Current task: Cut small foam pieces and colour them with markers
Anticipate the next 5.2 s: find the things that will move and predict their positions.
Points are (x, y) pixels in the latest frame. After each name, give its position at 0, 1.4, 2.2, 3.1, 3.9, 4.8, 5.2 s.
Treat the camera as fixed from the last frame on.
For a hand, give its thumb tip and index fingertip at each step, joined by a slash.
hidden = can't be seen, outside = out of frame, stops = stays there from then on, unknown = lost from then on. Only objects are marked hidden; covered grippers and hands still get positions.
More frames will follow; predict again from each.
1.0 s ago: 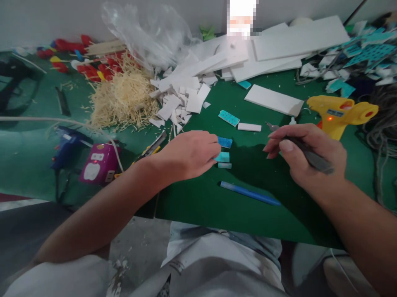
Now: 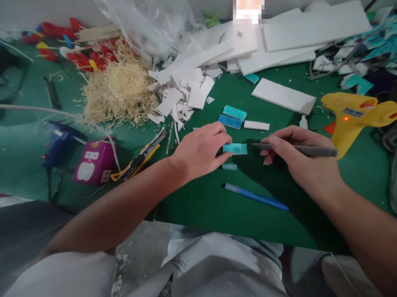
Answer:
grey marker: (295, 149) (286, 150) (288, 153) (282, 151) (288, 151) (279, 151) (285, 152)
right hand: (261, 137)/(266, 145) (255, 140)/(258, 147) (256, 146)/(257, 155) (254, 141)/(254, 144) (255, 141)/(259, 147) (254, 144)/(252, 144) (258, 141)/(257, 147)

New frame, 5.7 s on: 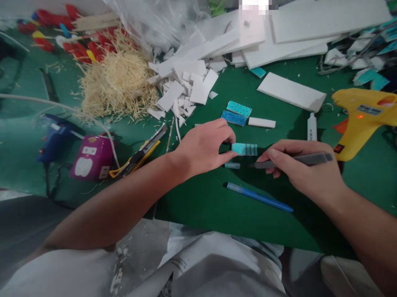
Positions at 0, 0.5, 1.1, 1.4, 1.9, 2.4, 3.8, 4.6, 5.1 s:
grey marker: (294, 161) (291, 151) (284, 149) (289, 151) (289, 155) (289, 150) (301, 146) (303, 154) (298, 161)
translucent marker cap: (233, 165) (233, 165) (233, 165) (233, 165) (233, 165) (233, 165) (233, 165) (238, 147) (249, 157)
left hand: (231, 151)/(229, 145) (230, 151)/(230, 143) (232, 150)/(230, 143) (232, 152)/(231, 144) (232, 152)/(230, 144) (232, 152)/(230, 145) (230, 149)/(229, 142) (236, 147)/(236, 146) (254, 160)/(251, 155)
right hand: (259, 150)/(260, 162) (262, 141)/(262, 145) (258, 141)/(257, 143) (261, 140)/(261, 145) (261, 145)/(260, 154) (263, 139)/(261, 145) (274, 128)/(273, 138) (281, 142)/(276, 148) (275, 164)/(270, 157)

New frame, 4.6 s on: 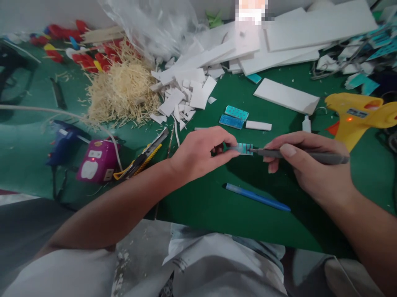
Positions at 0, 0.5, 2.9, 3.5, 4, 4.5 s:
turquoise foam rectangle: (243, 148) (243, 148) (243, 148) (242, 151) (241, 156) (243, 149)
grey marker: (298, 155) (293, 162) (251, 182) stops
translucent marker cap: (236, 149) (245, 158) (228, 178) stops
left hand: (234, 149)/(233, 149) (250, 161)/(247, 156) (191, 126)/(191, 124) (230, 164)/(228, 156) (227, 161)/(227, 161) (233, 149)/(242, 134)
right hand: (273, 144)/(270, 149) (267, 164)/(264, 158) (329, 151)/(341, 149) (303, 139)/(298, 136) (298, 130)/(307, 127) (296, 126)/(304, 112)

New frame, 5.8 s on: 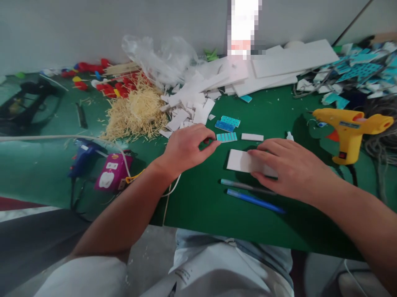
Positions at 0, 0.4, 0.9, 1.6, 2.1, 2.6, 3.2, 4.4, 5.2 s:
white foam strip: (252, 163) (253, 164) (254, 165) (251, 162) (250, 162) (250, 163) (247, 162) stops
yellow utility knife: (131, 179) (147, 170) (163, 161) (233, 180) (272, 196) (226, 168) (238, 169) (242, 166) (242, 167)
left hand: (218, 142)/(213, 142) (182, 136)/(181, 133) (153, 168)/(155, 170) (222, 183)/(231, 172) (254, 201)/(257, 187) (210, 178)/(217, 155) (224, 183)/(229, 165) (225, 188)/(231, 167) (224, 189)/(232, 166)
right hand: (252, 167)/(247, 156) (256, 172)/(249, 157) (259, 170)/(253, 155) (258, 171)/(249, 158) (262, 163)/(251, 157) (258, 166)/(249, 154) (255, 174)/(241, 163) (256, 173)/(241, 164) (254, 174)/(236, 164)

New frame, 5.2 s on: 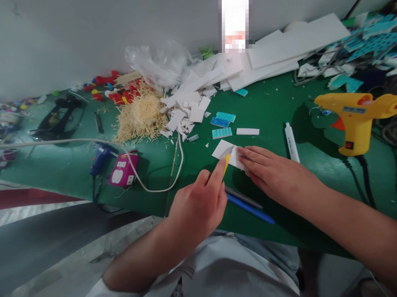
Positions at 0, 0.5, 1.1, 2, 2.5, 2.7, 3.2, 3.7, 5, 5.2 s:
yellow utility knife: (226, 162) (225, 167) (219, 177) (224, 164) (228, 160) (228, 160) (223, 172) (217, 183) (223, 168) (218, 175)
left hand: (215, 184)/(224, 161) (213, 190)/(222, 167) (208, 204)/(217, 180) (215, 179)/(223, 159) (217, 184)/(224, 162) (216, 184)/(224, 161) (210, 199)/(219, 175) (204, 210)/(214, 185) (212, 191)/(220, 167) (206, 201)/(215, 177)

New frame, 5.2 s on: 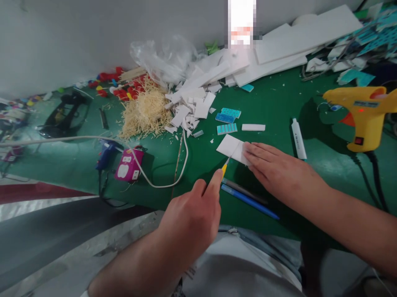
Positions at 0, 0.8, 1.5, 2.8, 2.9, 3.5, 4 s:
white foam strip: (241, 153) (253, 156) (250, 156) (243, 156) stops
yellow utility knife: (224, 169) (211, 158) (201, 160) (246, 163) stops
left hand: (212, 195)/(221, 171) (208, 169)/(210, 146) (200, 167)/(201, 148) (233, 193)/(242, 166) (233, 192)/(242, 166) (232, 189)/(242, 164) (232, 188)/(242, 163)
right hand: (250, 162)/(241, 154) (258, 162)/(256, 150) (256, 166)/(254, 153) (255, 166)/(250, 155) stops

